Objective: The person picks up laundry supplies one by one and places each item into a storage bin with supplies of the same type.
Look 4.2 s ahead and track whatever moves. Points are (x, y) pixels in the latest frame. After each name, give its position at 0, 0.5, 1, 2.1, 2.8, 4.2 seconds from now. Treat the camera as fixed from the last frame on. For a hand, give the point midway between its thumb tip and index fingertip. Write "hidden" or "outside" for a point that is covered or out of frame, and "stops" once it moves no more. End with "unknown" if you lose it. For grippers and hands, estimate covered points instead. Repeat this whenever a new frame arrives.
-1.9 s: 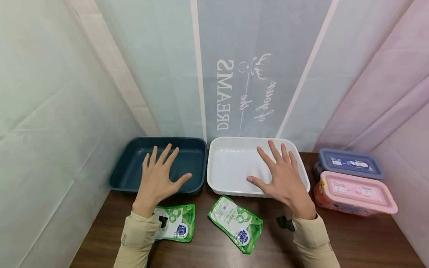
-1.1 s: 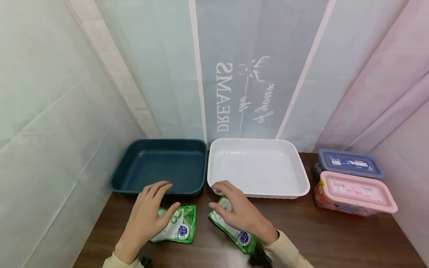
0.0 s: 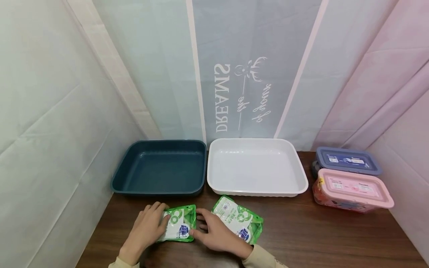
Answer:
green and white detergent pouch: (174, 223) (172, 230) (172, 229) (184, 221) (190, 213) (184, 187)
left hand: (171, 217) (169, 221) (169, 218) (175, 212) (177, 210) (179, 189)
right hand: (194, 222) (196, 218) (196, 217) (187, 227) (195, 216) (192, 187)

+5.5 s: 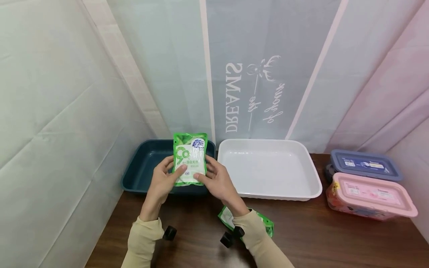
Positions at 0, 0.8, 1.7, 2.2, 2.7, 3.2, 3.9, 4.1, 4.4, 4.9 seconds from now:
green and white detergent pouch: (190, 159) (189, 161) (189, 165) (190, 166) (190, 168) (191, 170) stops
left hand: (185, 161) (183, 163) (182, 167) (183, 169) (185, 171) (185, 174) (186, 171) (188, 172) (188, 171) (195, 171)
right hand: (200, 164) (201, 167) (199, 170) (199, 175) (197, 178) (195, 182) (191, 179) (190, 177) (192, 175) (210, 176)

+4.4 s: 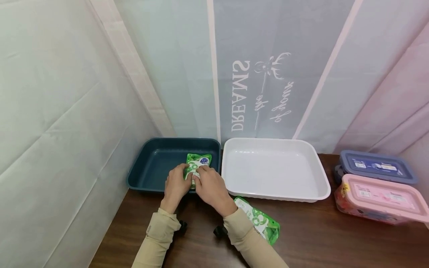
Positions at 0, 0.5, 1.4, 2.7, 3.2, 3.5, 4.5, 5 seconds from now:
green and white detergent pouch: (255, 221) (255, 221) (255, 221) (248, 231) (246, 227) (245, 227) (241, 230) (237, 228)
left hand: (193, 170) (201, 171) (226, 186) (239, 215) (236, 219) (232, 221) (220, 231) (231, 217)
right hand: (197, 175) (216, 176) (240, 202) (242, 230) (247, 226) (250, 224) (265, 224) (260, 222)

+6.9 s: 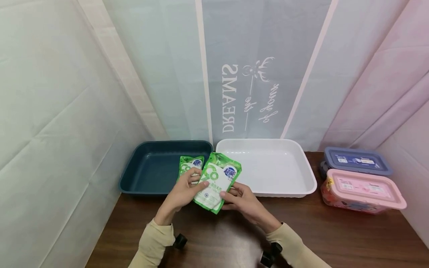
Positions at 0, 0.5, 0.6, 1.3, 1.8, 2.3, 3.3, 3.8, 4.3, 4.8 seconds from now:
green and white detergent pouch: (217, 182) (199, 171) (197, 169) (176, 155) (164, 154) (163, 160) (163, 169) (163, 170) (165, 173) (165, 174)
left hand: (209, 182) (191, 172) (187, 172) (165, 160) (155, 161) (153, 165) (154, 174) (153, 177) stops
right hand: (222, 189) (207, 175) (205, 174) (188, 164) (175, 163) (173, 169) (170, 178) (171, 183) stops

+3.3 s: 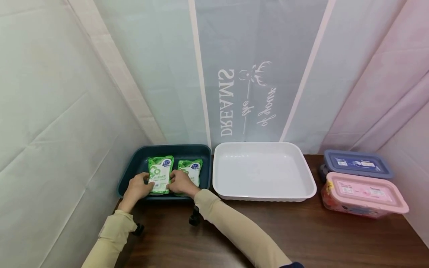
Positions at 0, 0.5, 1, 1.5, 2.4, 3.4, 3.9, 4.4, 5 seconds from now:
left hand: (152, 180) (152, 183) (154, 184) (153, 185) (178, 177) (209, 186) (236, 188) (261, 197) (289, 211)
right hand: (168, 184) (169, 189) (172, 191) (172, 190) (197, 182) (297, 174) (341, 177) (374, 189) (384, 193)

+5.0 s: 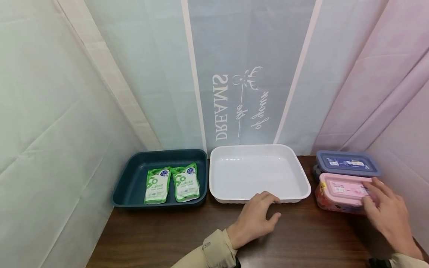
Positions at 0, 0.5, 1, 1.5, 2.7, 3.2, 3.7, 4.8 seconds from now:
pink lidded plastic box: (353, 194) (350, 198) (348, 205) (344, 213) (322, 224) (305, 223) (299, 222) (287, 219)
left hand: (286, 211) (311, 224) (325, 230) (325, 234) (296, 237) (285, 225) (273, 215) (261, 216)
right hand: (374, 190) (372, 196) (369, 203) (364, 209) (360, 221) unknown

